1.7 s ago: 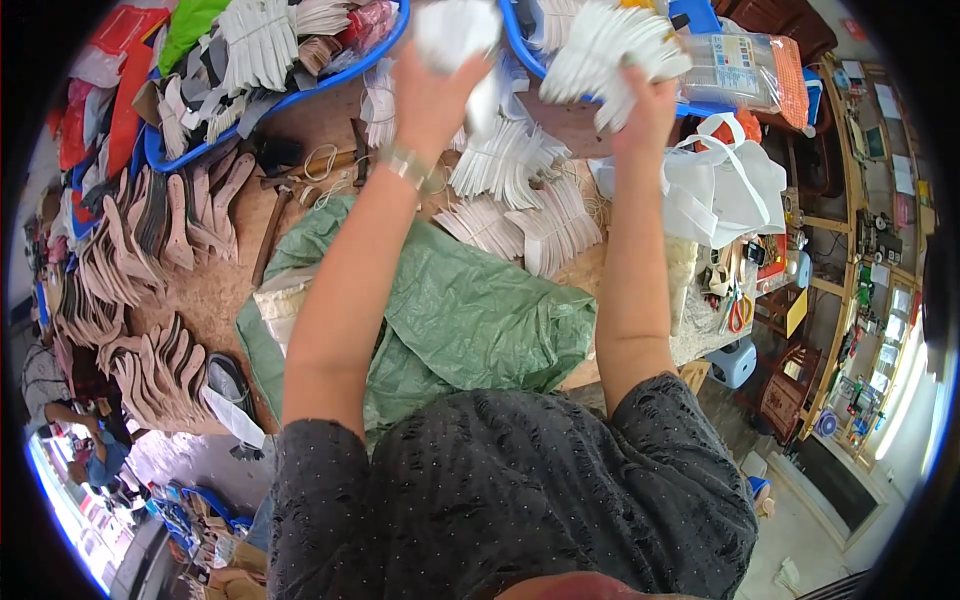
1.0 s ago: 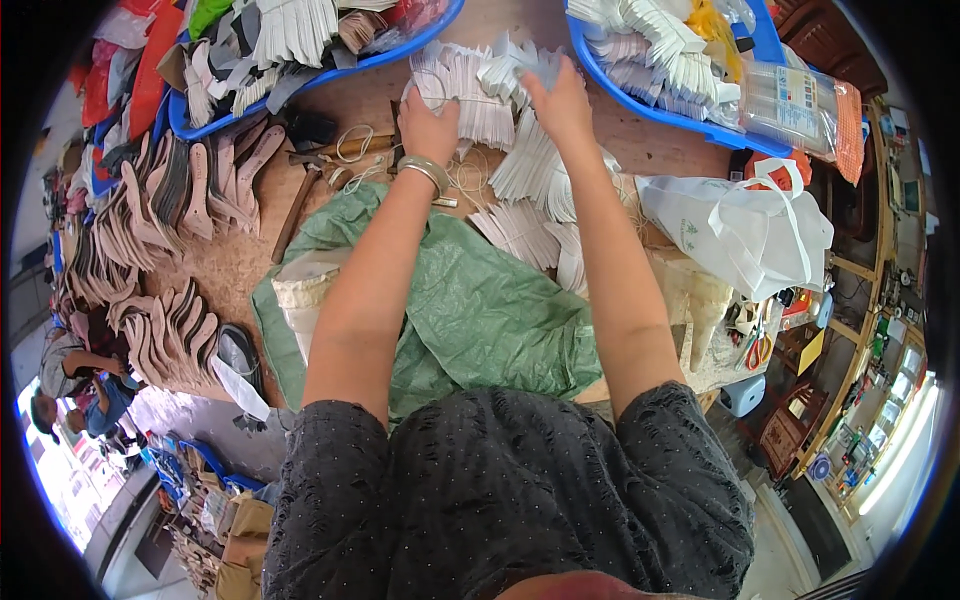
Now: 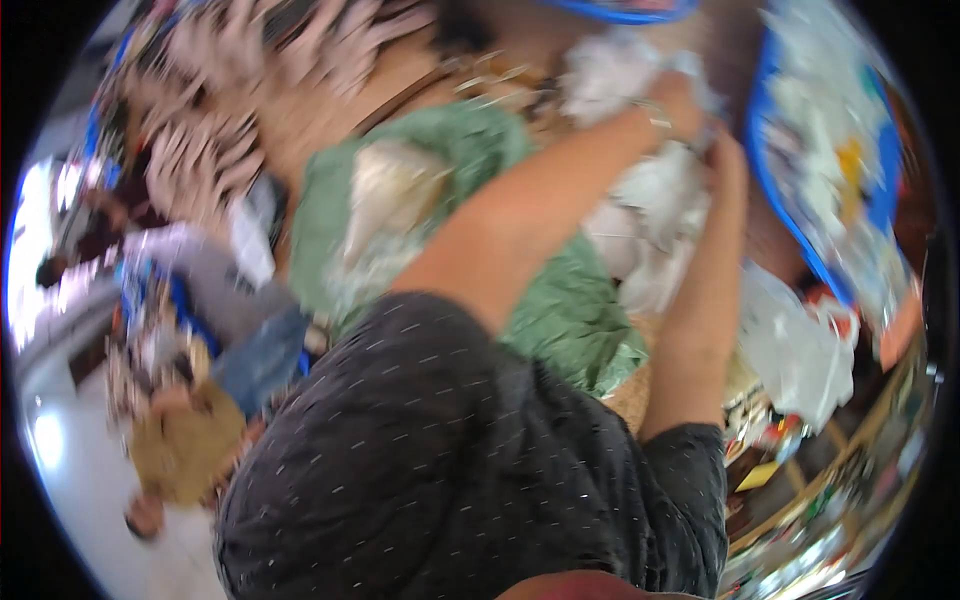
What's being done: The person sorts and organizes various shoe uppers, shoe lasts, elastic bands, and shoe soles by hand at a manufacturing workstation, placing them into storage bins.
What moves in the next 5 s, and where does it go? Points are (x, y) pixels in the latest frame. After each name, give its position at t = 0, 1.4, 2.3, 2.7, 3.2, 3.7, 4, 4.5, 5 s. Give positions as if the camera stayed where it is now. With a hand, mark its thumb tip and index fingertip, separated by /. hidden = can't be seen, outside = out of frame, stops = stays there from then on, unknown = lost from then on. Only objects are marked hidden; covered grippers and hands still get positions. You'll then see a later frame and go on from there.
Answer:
bundle of white shoe pieces: (693, 90) (797, 165) hidden hidden hidden hidden hidden hidden hidden
bundle of pale pink shoe pieces: (607, 81) (607, 81) (584, 80) (644, 87) (813, 162) (826, 186) stops
bundle of pale pink shoe pieces: hidden (652, 61) (652, 61) (652, 61) (652, 61) (580, 73) (596, 81) (606, 63) (615, 70)
left hand: (706, 120)/(685, 96) (606, 157)/(597, 101) (565, 99)/(533, 74) (621, 120)/(583, 69) (672, 198)/(675, 178) (562, 99)/(540, 63) (582, 69)/(558, 45) (600, 49)/(560, 20) (598, 76)/(571, 53)
right hand: (712, 123)/(698, 133) (826, 183)/(835, 180) (605, 98)/(635, 79) (672, 131)/(698, 119) (845, 206)/(838, 171) (771, 166)/(780, 160) (576, 116)/(606, 110) (612, 75)/(637, 76) (620, 91)/(637, 88)

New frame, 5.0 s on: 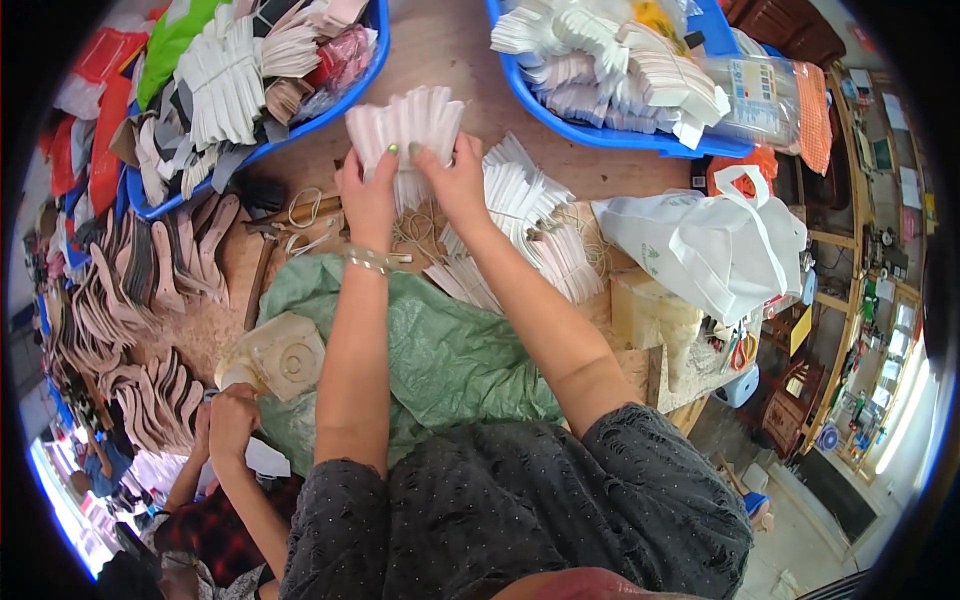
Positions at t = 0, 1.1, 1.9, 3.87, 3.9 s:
bundle of pale pink shoe pieces: (405, 135) (585, 97) stops
bundle of white shoe pieces: (510, 202) (504, 187) (639, 71) (683, 86) (683, 86)
left hand: (391, 154)/(365, 146) (496, 228)/(461, 198) (493, 332)/(472, 290) (457, 350)/(434, 320) (458, 342)/(433, 311)
right hand: (418, 153)/(439, 133) (516, 201)/(536, 189) (675, 71)/(664, 51) outside outside

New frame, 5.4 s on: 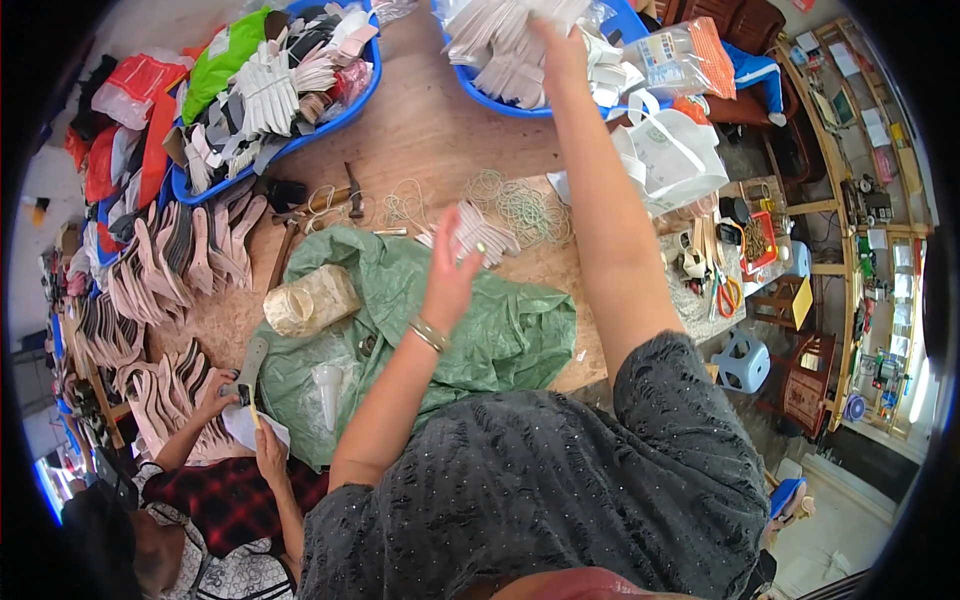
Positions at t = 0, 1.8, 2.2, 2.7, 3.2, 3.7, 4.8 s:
bundle of pale pink shoe pieces: (502, 24) (532, 35) (532, 35) hidden hidden hidden hidden
bundle of pale pink shoe pieces: (478, 235) (631, 51) (626, 72) hidden hidden hidden hidden
left hand: (480, 252)/(453, 209) (454, 296)/(452, 261) (430, 365)/(426, 341) (422, 415)/(421, 395) (454, 459)/(451, 439) (449, 493)/(445, 477) (420, 558)/(417, 556)
right hand: (532, 26)/(548, 16) (638, 68)/(638, 66) (594, 86)/(604, 91) (590, 245)/(581, 233) (572, 328)/(562, 316) (525, 421)/(515, 411) (476, 484)/(467, 473)

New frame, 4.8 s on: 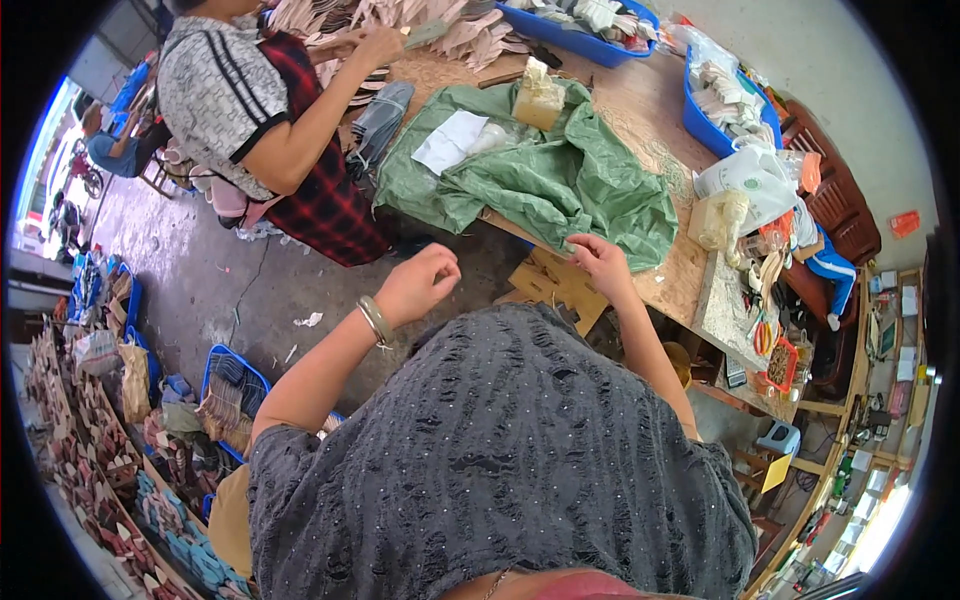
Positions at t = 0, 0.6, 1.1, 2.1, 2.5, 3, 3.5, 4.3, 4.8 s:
left hand: (453, 280)/(452, 276) (740, 283)/(771, 276) (820, 313)/(848, 299) (703, 212)/(682, 203) (641, 237)/(637, 240) (642, 226)/(637, 235) (635, 226)/(633, 235) (638, 235)/(636, 239) (653, 230)/(651, 238)
right hand: (575, 249)/(569, 241) (616, 250)/(611, 244) (645, 277)/(641, 274) (645, 278)/(643, 276) (640, 270)/(637, 266) (637, 275)/(636, 269) (631, 231)/(629, 222) (631, 238)/(628, 232) (627, 247)/(623, 242)

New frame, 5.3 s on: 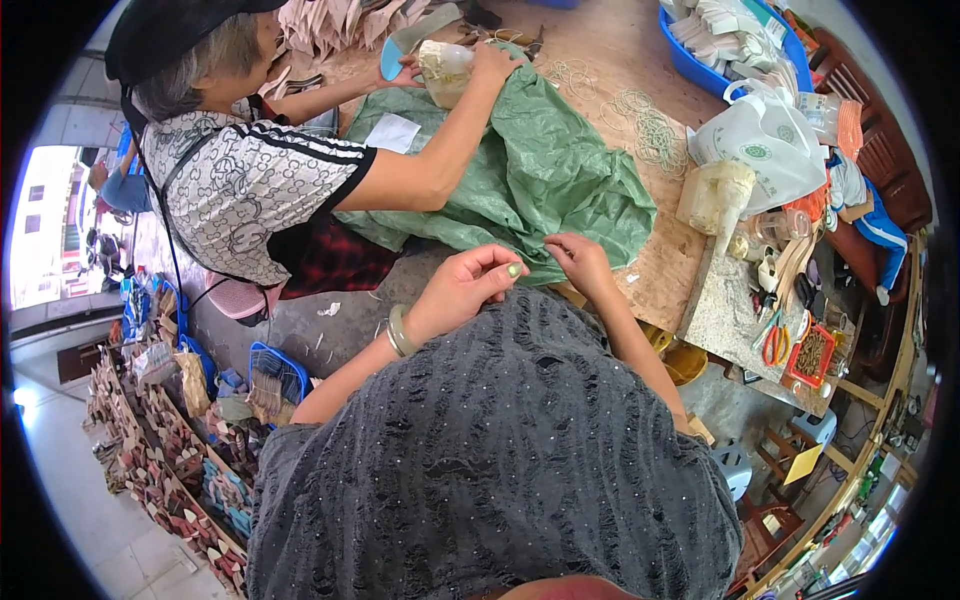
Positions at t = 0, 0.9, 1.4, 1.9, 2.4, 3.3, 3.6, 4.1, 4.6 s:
plastic glue pot with cone cap: (449, 72) (456, 69) (462, 71) (455, 63) (455, 62) (470, 79) (475, 69) (512, 45) (646, 137)
right hand: (551, 248)/(550, 241) (501, 85)/(511, 66) (477, 83)/(490, 65) (473, 85)/(482, 68) (472, 79)/(481, 58) (483, 112)/(482, 73) (482, 104)/(496, 91) (536, 91)/(561, 66) (622, 206)/(672, 194)

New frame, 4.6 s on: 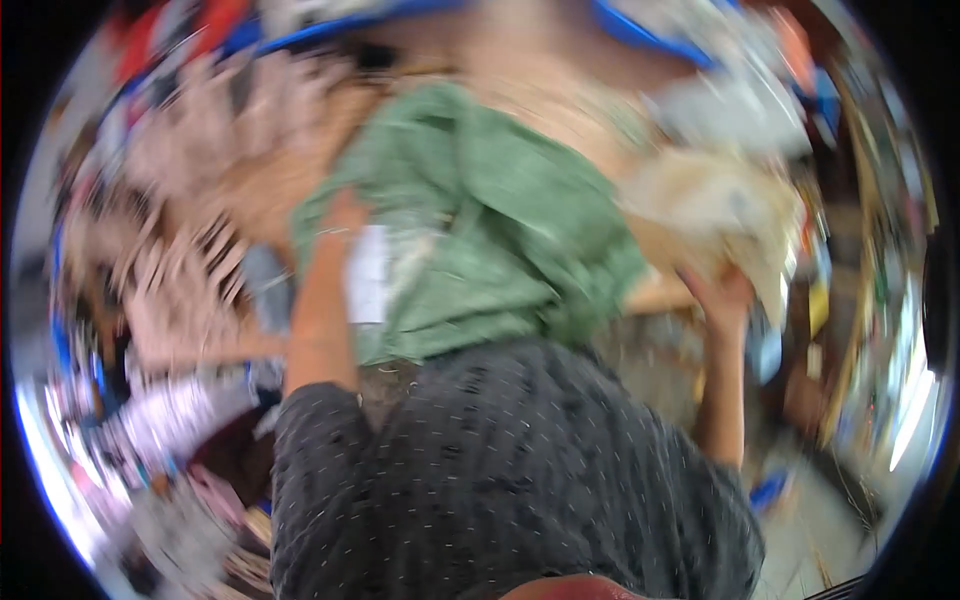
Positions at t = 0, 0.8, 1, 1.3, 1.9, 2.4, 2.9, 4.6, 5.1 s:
plastic glue pot with cone cap: (713, 214) (713, 273) (711, 263) (714, 252) (716, 264) stops
white tote bag with green print: (730, 108) (730, 108) (730, 108) (730, 108) (730, 108) (730, 108) (769, 123) (716, 39) hidden
left hand: (364, 207)/(348, 188) (418, 203)/(392, 164) (438, 227)/(412, 184) (470, 238)/(446, 192) (544, 230)/(528, 178) (726, 130)/(709, 75) (742, 87)/(737, 81) (714, 22)/(700, 16) (698, 220)/(695, 149)
right hand: (679, 269)/(717, 235) (691, 281)/(715, 279) (692, 272)/(719, 271) (691, 262)/(724, 255) (694, 269)/(723, 261) (679, 281)/(727, 268) (680, 284)/(724, 275) (686, 288)/(726, 276) (685, 284)/(721, 270)

